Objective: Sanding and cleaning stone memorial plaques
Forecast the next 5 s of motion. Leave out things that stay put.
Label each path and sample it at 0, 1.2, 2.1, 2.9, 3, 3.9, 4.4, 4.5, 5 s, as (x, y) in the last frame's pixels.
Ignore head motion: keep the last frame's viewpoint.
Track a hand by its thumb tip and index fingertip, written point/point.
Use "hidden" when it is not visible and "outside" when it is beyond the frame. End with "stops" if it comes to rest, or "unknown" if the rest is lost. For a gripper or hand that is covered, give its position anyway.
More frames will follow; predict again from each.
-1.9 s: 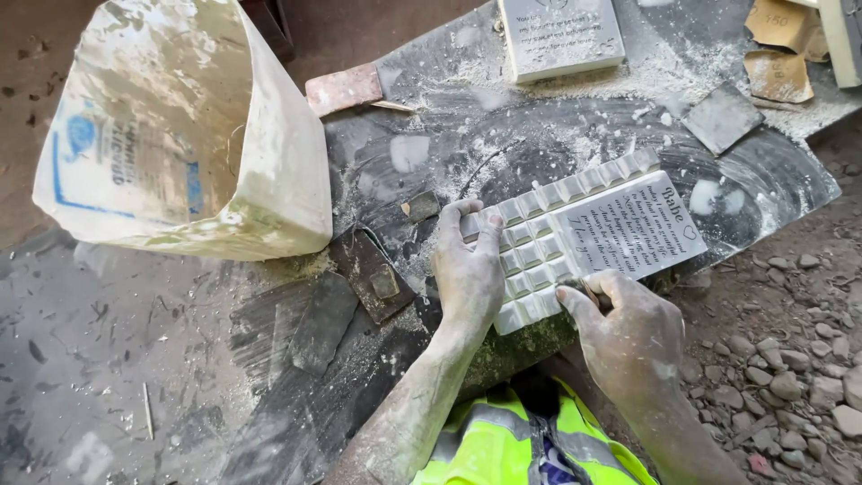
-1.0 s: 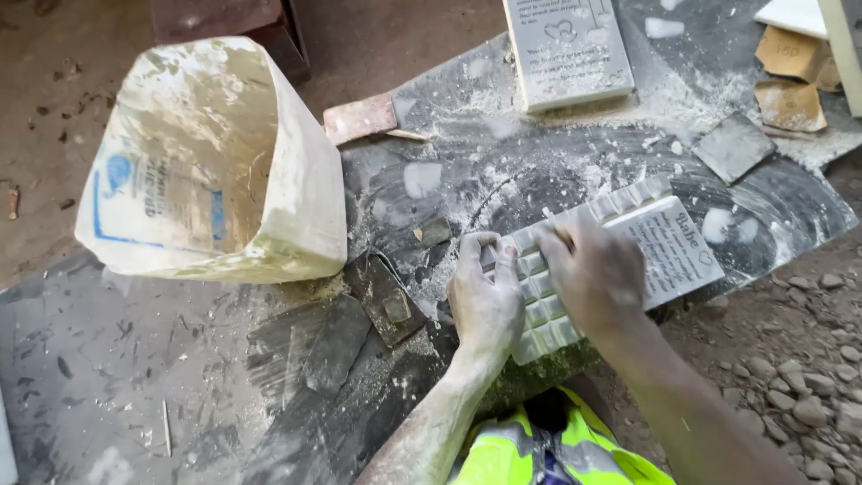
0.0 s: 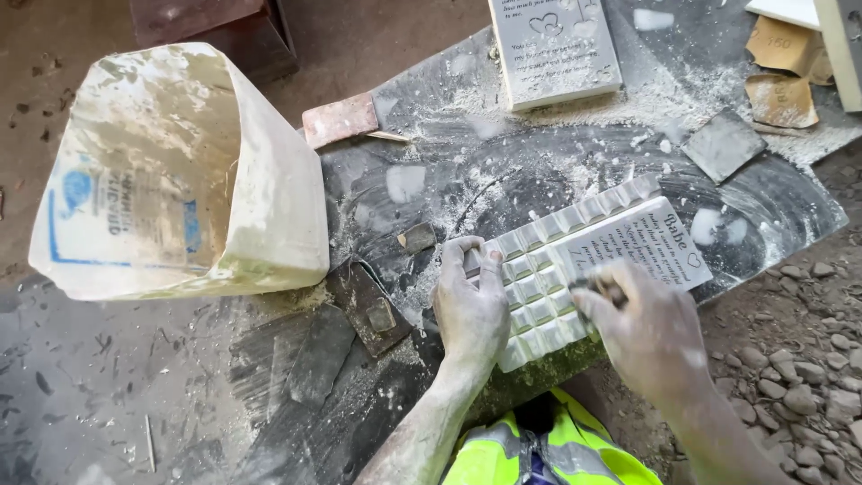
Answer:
small folded dark sandpaper piece: (599, 290) (599, 304) (632, 304) (590, 220) (581, 204) (610, 208) (638, 202) (633, 197) (620, 190)
right hand: (582, 293)/(597, 284) (583, 308)/(594, 316) (614, 303)/(618, 304) (570, 224)/(587, 221) (563, 213)/(578, 217) (592, 213)/(604, 206) (617, 212)/(626, 214) (612, 199)/(627, 204) (604, 189)/(619, 193)

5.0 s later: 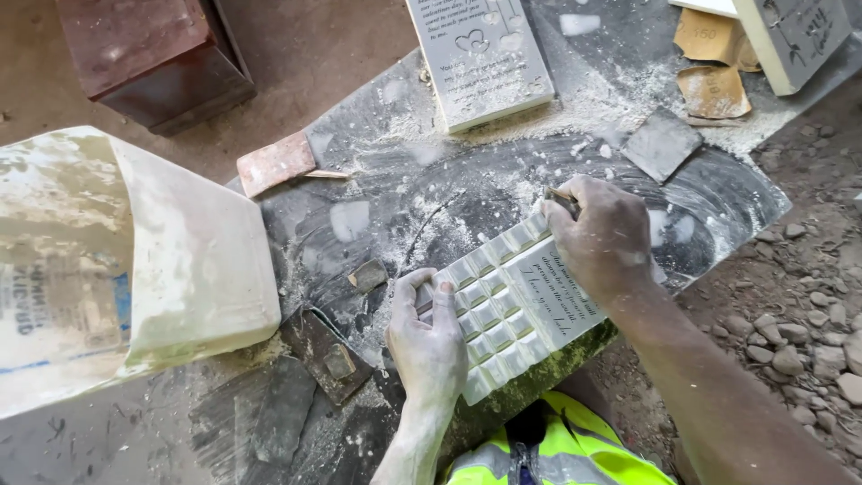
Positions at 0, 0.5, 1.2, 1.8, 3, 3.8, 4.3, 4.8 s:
small folded dark sandpaper piece: (564, 202) (599, 202) (603, 156) (621, 163) (561, 221) (593, 205) (614, 191) (585, 209)
left hand: (442, 282)/(441, 280) (443, 286)/(439, 279) (441, 283)/(436, 277) (444, 282)/(439, 278) (430, 282)/(414, 266) (439, 283)/(428, 275) stops
right hand: (548, 202)/(563, 205) (580, 209)/(593, 211) (588, 162)/(590, 169) (599, 166)/(605, 170) (551, 234)/(560, 222) (585, 211)/(595, 204) (603, 200)/(600, 195) (571, 206)/(570, 204)

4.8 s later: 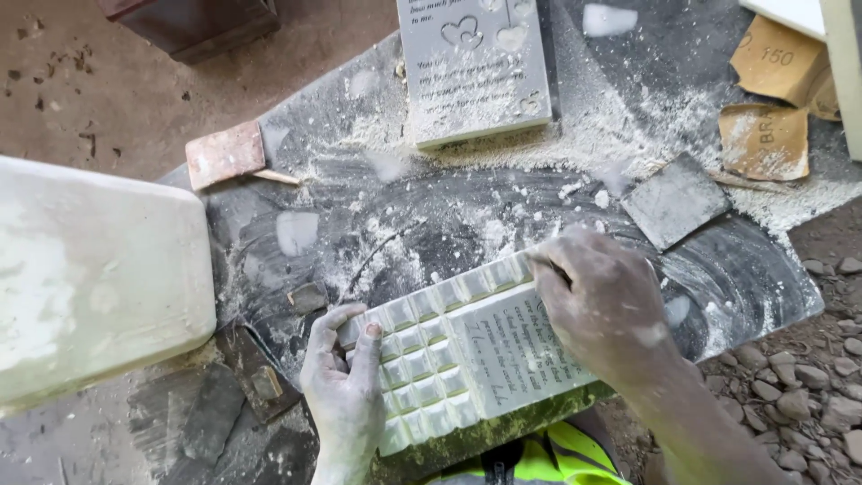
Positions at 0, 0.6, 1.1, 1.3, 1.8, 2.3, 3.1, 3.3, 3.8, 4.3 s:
chocolate-bar patterned stone plaque engraved 'Babe': (490, 344) (489, 338) (479, 342) (474, 344) (460, 351) (466, 341) (457, 349) (458, 349) (460, 352) (455, 362)
small folded dark sandpaper piece: (554, 269) (581, 255) (475, 279) (478, 284) (424, 294) (473, 428) (388, 297) (436, 372) (415, 372) (436, 435)
left hand: (372, 325)/(363, 311) (371, 324)/(362, 310) (370, 325)/(364, 312) (368, 325)/(360, 309) (330, 334)/(358, 312) (331, 330)/(356, 313) (329, 331)/(349, 308) (321, 324)/(349, 313) (321, 323)/(356, 314) (312, 332)/(351, 341)
right hand: (539, 262)/(539, 260) (564, 253)/(566, 253) (461, 282)/(470, 270) (463, 291)/(469, 291) (414, 293)/(421, 291) (463, 426)/(461, 405) (384, 302)/(389, 306) (424, 375)/(434, 381) (403, 367)/(418, 371) (425, 435)/(432, 438)

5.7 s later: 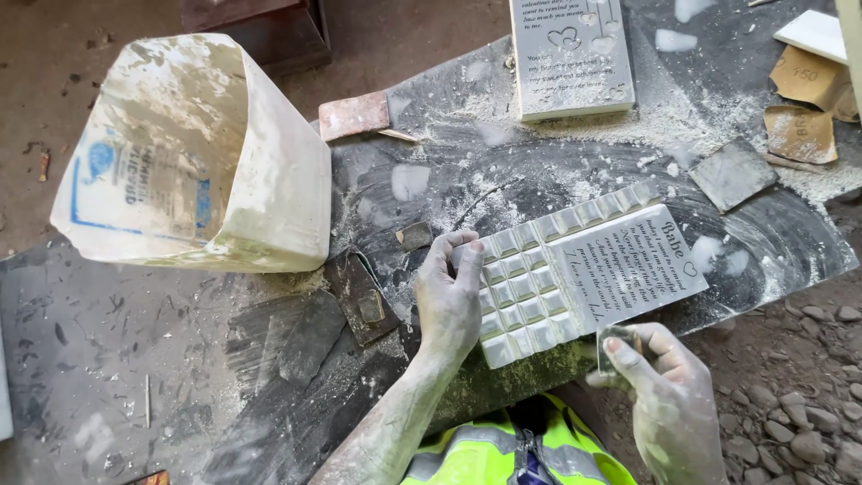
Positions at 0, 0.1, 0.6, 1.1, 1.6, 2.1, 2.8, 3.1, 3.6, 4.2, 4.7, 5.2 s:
chocolate-bar patterned stone plaque engraved 'Babe': (583, 272) (585, 273) (555, 284) (538, 259) (542, 270) (544, 263) (543, 260) stops
small folded dark sandpaper piece: (614, 348) (616, 340) (595, 253) (568, 348) (490, 201) (555, 332) (592, 341) (559, 303) (577, 316) (560, 292) (584, 315) (580, 296)
left hand: (476, 243)/(479, 243) (473, 246)/(477, 243) (486, 252)/(517, 229) (446, 228)/(480, 226) (477, 233)/(506, 259) (471, 228)/(502, 244) (501, 222)/(508, 225) (507, 217)/(512, 233) (503, 218)/(509, 232) (502, 222)/(507, 237) (502, 223)/(506, 227) (511, 219)/(511, 236)
right hand: (611, 341)/(602, 339) (616, 330)/(601, 328) (581, 254)/(574, 253) (539, 348)/(554, 340) (487, 204)/(498, 215) (540, 326)/(546, 326) (571, 337)/(586, 334) (554, 300)/(552, 302) (561, 310)/(566, 300) (548, 288)/(549, 284) (566, 312)/(572, 304) (553, 287)/(564, 292)

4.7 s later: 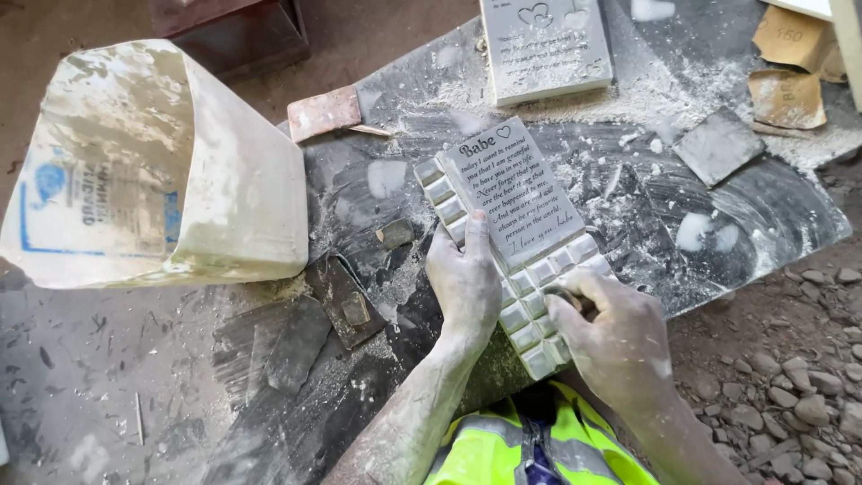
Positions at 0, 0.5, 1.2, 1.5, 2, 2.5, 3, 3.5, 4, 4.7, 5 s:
small folded dark sandpaper piece: (568, 299) (563, 280) (625, 362) (608, 316) (590, 306) (611, 281) (644, 313) (605, 255) (589, 253) (598, 244) (597, 244)
right hand: (550, 298)/(555, 289) (536, 273)/(547, 277) (600, 363)/(599, 354) (586, 312)/(598, 313) (573, 304)/(576, 304) (598, 277)/(602, 276) (622, 316)/(621, 305) (600, 257)/(608, 244) (588, 253)/(587, 240) (590, 244)/(593, 237) (594, 247)/(593, 242)

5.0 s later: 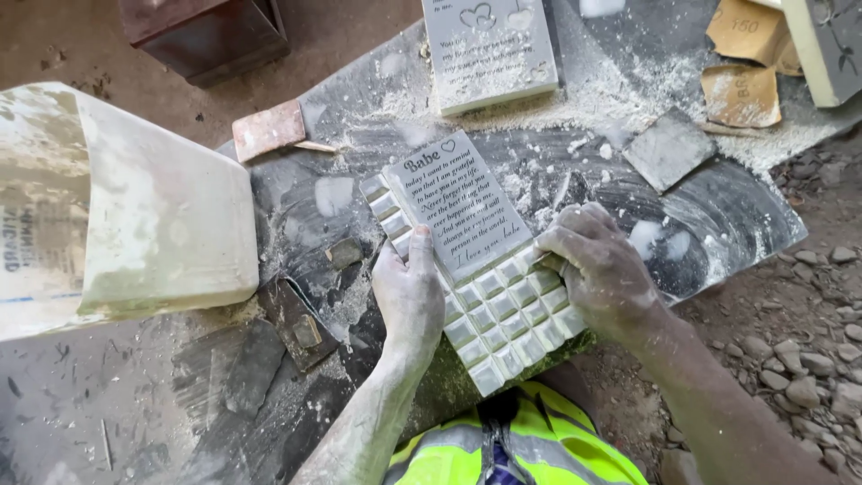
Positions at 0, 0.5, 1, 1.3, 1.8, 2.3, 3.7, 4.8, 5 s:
chocolate-bar patterned stone plaque engraved 'Babe': (471, 261) (471, 263) (471, 260) (472, 260) (467, 259) (507, 294) (411, 294) (453, 296) (486, 291)
small folded dark sandpaper piece: (547, 257) (645, 232) (631, 309) (571, 326) (654, 350) outside (544, 215) (455, 108) (455, 108)
gray square sandpaper sheet: (668, 151) (668, 151) (668, 151) (668, 151) (668, 151) (668, 151) (668, 151) (670, 173) (733, 156)
left hand: (422, 225)/(431, 236) (420, 227)/(431, 229) (421, 225)/(430, 224) (422, 226)/(429, 222) (406, 225)/(434, 228) (438, 233)/(469, 231) (365, 373)/(362, 312) (401, 395)/(417, 302) (425, 389)/(451, 291)
right hand: (545, 261)/(544, 256) (632, 225)/(638, 224) (608, 311)/(616, 301) (556, 313)/(555, 306) (639, 332)/(633, 317) (604, 409)/(598, 391) (587, 142)/(569, 150) (679, 163)/(713, 135) (731, 168)/(757, 179)

